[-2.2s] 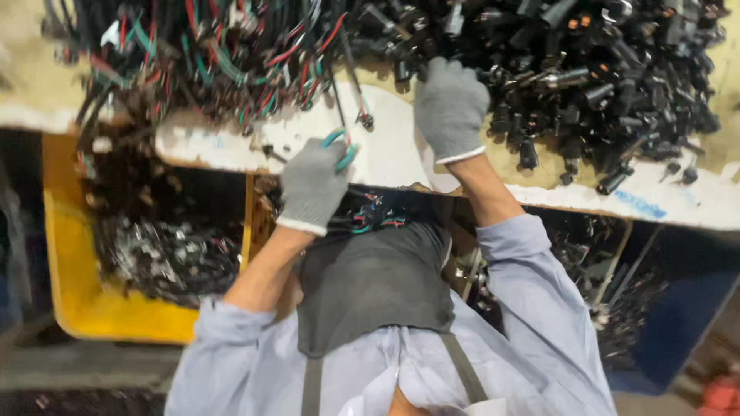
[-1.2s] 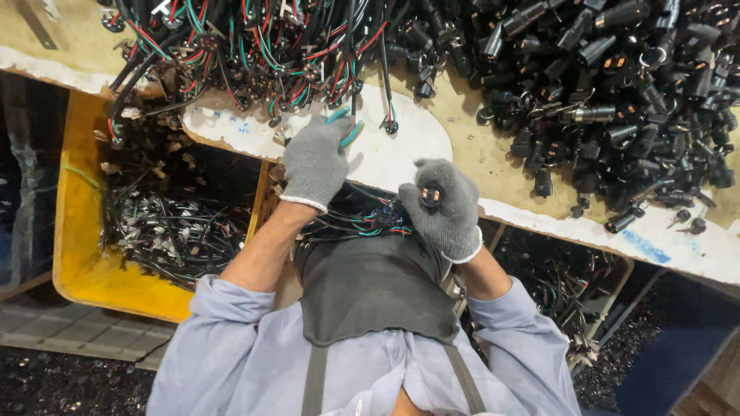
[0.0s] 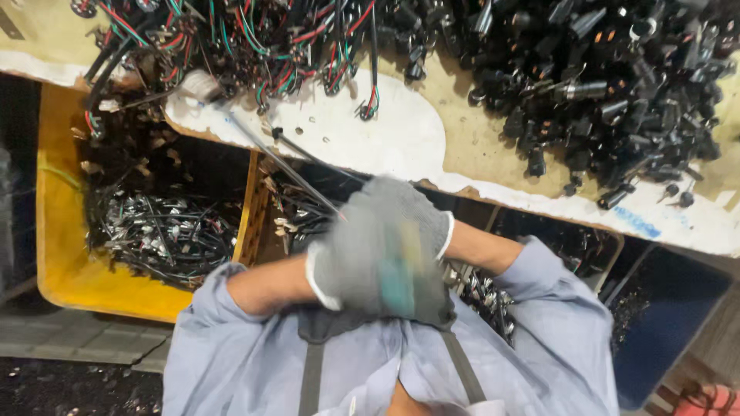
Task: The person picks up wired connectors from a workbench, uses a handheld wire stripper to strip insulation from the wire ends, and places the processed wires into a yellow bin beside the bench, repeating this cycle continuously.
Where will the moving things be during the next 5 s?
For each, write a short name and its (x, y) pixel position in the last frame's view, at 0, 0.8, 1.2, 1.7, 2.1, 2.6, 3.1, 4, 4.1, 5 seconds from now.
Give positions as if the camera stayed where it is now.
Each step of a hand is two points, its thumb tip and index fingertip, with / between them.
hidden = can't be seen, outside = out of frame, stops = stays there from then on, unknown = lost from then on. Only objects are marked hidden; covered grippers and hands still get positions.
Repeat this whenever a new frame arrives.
teal-handled pliers: (400, 272) (347, 85) (313, 82) (354, 179) (436, 249) (349, 58) (343, 65) (355, 94) (354, 90) (356, 142)
black ignition switch barrel: hidden (452, 76) (390, 190) hidden hidden hidden hidden hidden hidden hidden
black wire harness: hidden hidden (344, 38) (376, 121) (368, 139) hidden hidden hidden hidden hidden
black ignition switch barrel: hidden hidden hidden hidden hidden hidden hidden (443, 153) (435, 156) (407, 177)
black wire harness: hidden hidden hidden hidden hidden hidden hidden (357, 39) (356, 38) (363, 76)
left hand: (404, 279)/(415, 261) (362, 113)/(355, 86) (349, 119)/(351, 91) (364, 188)/(370, 166) (443, 262)/(446, 244) (345, 70)/(339, 69) (336, 75)/(326, 75) (353, 116)/(348, 106) (352, 113)/(348, 105) (379, 173)/(384, 152)
right hand: (359, 250)/(357, 225) (442, 73)/(443, 51) (379, 188)/(383, 171) (386, 186)/(393, 157) (370, 225)/(373, 195) (382, 184)/(380, 164) (379, 27)/(376, 19) (451, 117)/(438, 139) (441, 129)/(432, 143) (375, 189)/(383, 136)

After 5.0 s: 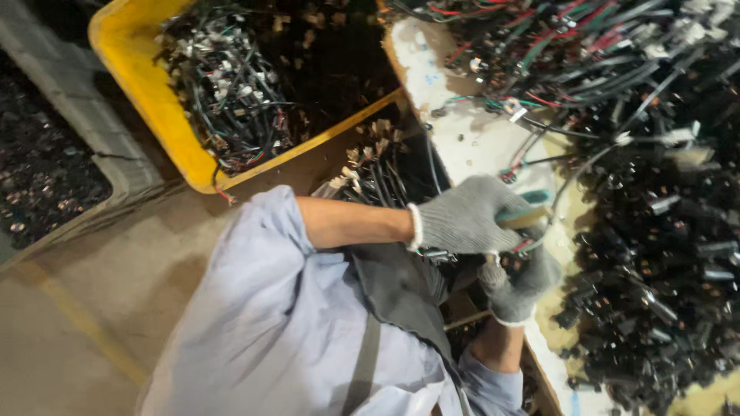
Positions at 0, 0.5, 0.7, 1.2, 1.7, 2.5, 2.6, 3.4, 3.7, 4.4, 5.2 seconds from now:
teal-handled pliers: (523, 210) (488, 206) (439, 256) (441, 397) (488, 167) (488, 155) (490, 157) (485, 181) (451, 292) (479, 168) (494, 175)
black ignition switch barrel: (512, 261) (478, 273) hidden hidden hidden hidden hidden hidden hidden hidden hidden
black wire harness: (575, 176) (528, 206) (493, 208) (472, 215) hidden hidden hidden hidden hidden hidden hidden
black ignition switch barrel: hidden hidden hidden hidden hidden (681, 257) (666, 277) (485, 255) hidden hidden hidden
black wire harness: hidden hidden hidden hidden hidden hidden hidden (550, 190) (502, 187) (565, 221) hidden
left hand: (520, 249)/(532, 237) (489, 244)/(509, 234) (434, 304)/(461, 291) (449, 349)/(471, 337) (491, 189)/(515, 183) (470, 175)/(479, 162) (472, 177)/(484, 161) (497, 230)/(510, 220) (457, 320)/(485, 306) (506, 192)/(478, 193) (481, 198)/(493, 171)
right hand: (484, 247)/(518, 215) (447, 270)/(474, 251) (418, 271)/(438, 251) (432, 279)/(450, 270) (510, 245)/(531, 232) (681, 264)/(701, 263) (685, 291)/(682, 275) (456, 248)/(478, 235) (431, 254)/(448, 240) (495, 251)/(505, 252) (585, 194)/(610, 211)

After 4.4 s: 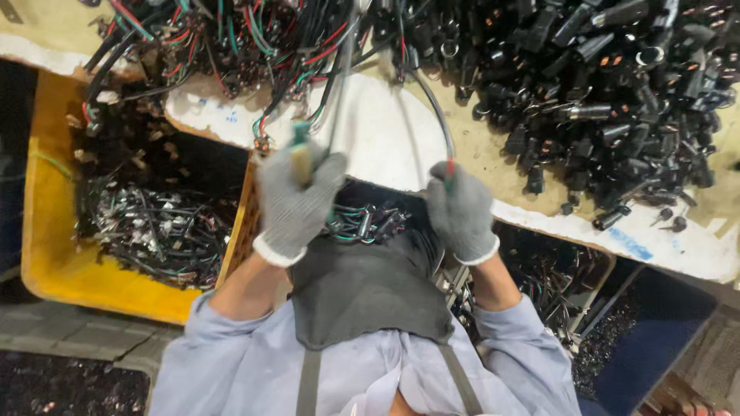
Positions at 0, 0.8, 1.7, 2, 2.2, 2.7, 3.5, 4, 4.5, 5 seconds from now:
teal-handled pliers: (301, 154) (359, 126) (354, 164) (326, 172) (332, 226) (307, 117) (348, 136) (369, 176) (380, 342) (338, 137)
black wire harness: (340, 92) (375, 80) (413, 124) (417, 120) (383, 144) hidden hidden hidden hidden hidden
black ignition switch barrel: hidden hidden hidden hidden hidden hidden (500, 158) (404, 205) hidden hidden
black wire harness: hidden hidden hidden hidden hidden (328, 74) (359, 78) (404, 119) (348, 156) hidden
left hand: (341, 151)/(325, 171) (369, 153)/(356, 124) (384, 193)/(389, 171) (362, 198)/(362, 172) (371, 276)/(379, 251) (323, 131)/(310, 122) (354, 153)/(355, 139) (394, 200)/(401, 172) (399, 311)/(413, 283) (352, 142)/(342, 139)
right hand: (405, 190)/(417, 182) (444, 70)/(475, 65) (382, 215)/(398, 179) (373, 225)/(390, 196) (366, 246)/(380, 220) (376, 197)/(384, 169) (465, 140)/(485, 134) (377, 233)/(387, 182) (361, 252)/(361, 226) (406, 83)/(434, 68)

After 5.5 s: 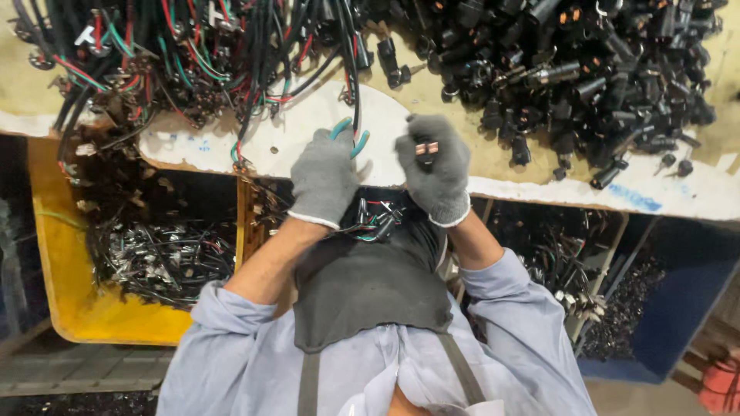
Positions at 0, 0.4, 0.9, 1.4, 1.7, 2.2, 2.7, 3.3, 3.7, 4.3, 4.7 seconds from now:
teal-handled pliers: (350, 135) (320, 178) (254, 246) (334, 80) (315, 129) (292, 137) (199, 220) (282, 107) (278, 130) (287, 112) (290, 106)
black ignition switch barrel: (425, 151) (392, 204) hidden hidden hidden hidden hidden hidden hidden hidden hidden
black wire harness: (353, 81) (382, 137) (390, 143) hidden hidden hidden hidden hidden hidden hidden hidden
black ignition switch barrel: (388, 60) (388, 60) (388, 60) (388, 60) (384, 63) (398, 175) (366, 218) hidden hidden hidden hidden
black wire harness: hidden hidden hidden hidden (341, 70) (352, 76) (389, 146) hidden hidden hidden hidden
black ignition switch barrel: hidden hidden hidden hidden hidden hidden hidden hidden (396, 58) (404, 161) (397, 186)
left hand: (362, 156)/(349, 125) (359, 203)/(360, 165) (346, 260)/(351, 236) (355, 101)/(332, 97) (336, 147)/(327, 132) (340, 152)/(339, 133) (334, 238)/(341, 221) (292, 118)/(284, 111) (298, 131)/(289, 136) (292, 131)/(288, 118) (298, 119)/(294, 108)
right hand: (404, 137)/(420, 128) (390, 202)/(399, 186) (355, 240)/(370, 209) (365, 206)/(358, 178) (384, 68)/(398, 51) (372, 172)/(386, 156) (347, 231)/(359, 205) (349, 169)/(347, 140) (395, 66)/(403, 52) (378, 162)/(391, 147) (371, 185)/(387, 177)

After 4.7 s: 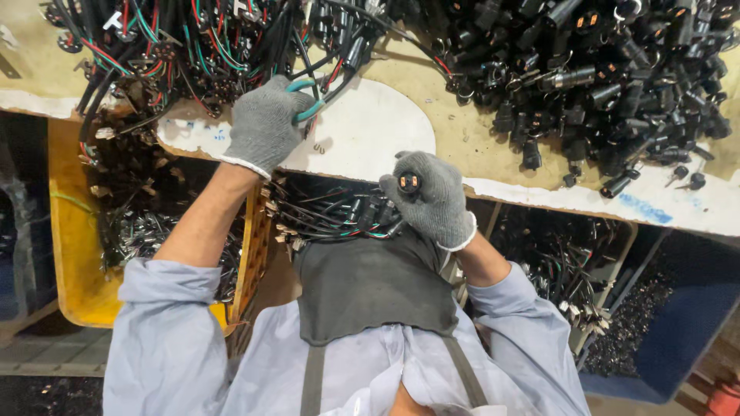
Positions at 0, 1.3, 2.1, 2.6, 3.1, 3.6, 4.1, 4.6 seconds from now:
teal-handled pliers: (306, 101) (319, 160) (325, 344) (447, 102) (368, 115) (352, 97) (352, 181) (266, 236)
black ignition switch barrel: (408, 183) (396, 197) hidden hidden hidden hidden hidden hidden
black wire harness: hidden (382, 119) (362, 186) (301, 175) hidden hidden hidden hidden
black ignition switch barrel: hidden hidden hidden hidden hidden (533, 158) (391, 211) hidden
black wire harness: (405, 37) (405, 37) (405, 37) (405, 37) (361, 48) (358, 44) (381, 135) (379, 162)
left hand: (313, 114)/(310, 103) (355, 184)/(356, 159) (369, 324)/(390, 311) (452, 135)/(425, 132) (393, 132)/(372, 122) (361, 115)/(356, 104) (375, 199)/(375, 189) (337, 261)/(345, 246)
right hand: (383, 180)/(399, 173) (368, 208)/(390, 185) (371, 251)/(376, 235) (361, 262)/(365, 229) (478, 128)/(506, 123) (515, 168)/(525, 140) (373, 233)/(385, 194) (367, 233)/(372, 219)

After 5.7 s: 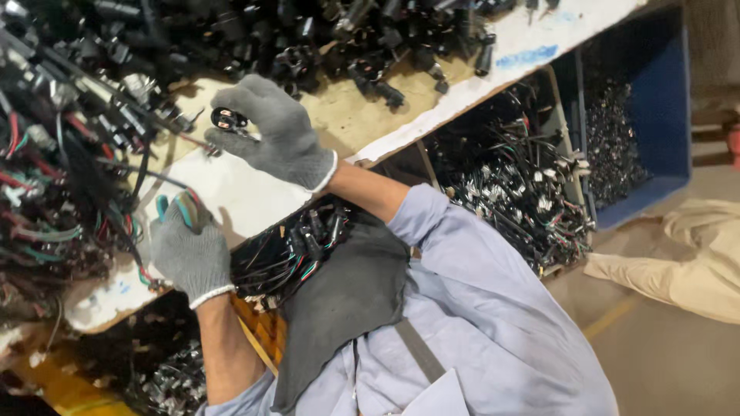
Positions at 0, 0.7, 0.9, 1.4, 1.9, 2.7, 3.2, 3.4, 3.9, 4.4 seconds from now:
teal-handled pliers: (177, 208) (187, 283) (188, 285) (173, 339) (305, 336) (131, 230) (203, 195) (198, 208) (191, 194) (99, 316)
black ignition switch barrel: (230, 119) (259, 262) (259, 264) (256, 263) (269, 254) (294, 236) (294, 240) hidden hidden hidden
black wire harness: (145, 172) (201, 198) (198, 198) (209, 198) (228, 213) (240, 234) (257, 265) hidden hidden hidden
black wire harness: hidden hidden hidden hidden hidden (125, 155) (175, 140) (177, 152) (155, 142) (104, 216)
left hand: (201, 214)/(186, 200) (250, 273)/(233, 248) (252, 277)/(232, 253) (267, 283)/(256, 257) (328, 323)/(334, 298) (186, 215)/(172, 229) (210, 208)/(208, 194) (216, 204)/(208, 197) (210, 202)/(197, 188) (211, 258)/(179, 230)
right hand: (212, 138)/(222, 106) (279, 302)/(262, 249) (289, 302)/(269, 252) (490, 233)/(491, 215) (295, 273)/(286, 256) (319, 236)/(316, 228) (336, 268)/(316, 256) (346, 235)/(328, 210) (374, 126)/(387, 91) (295, 233)/(307, 227)

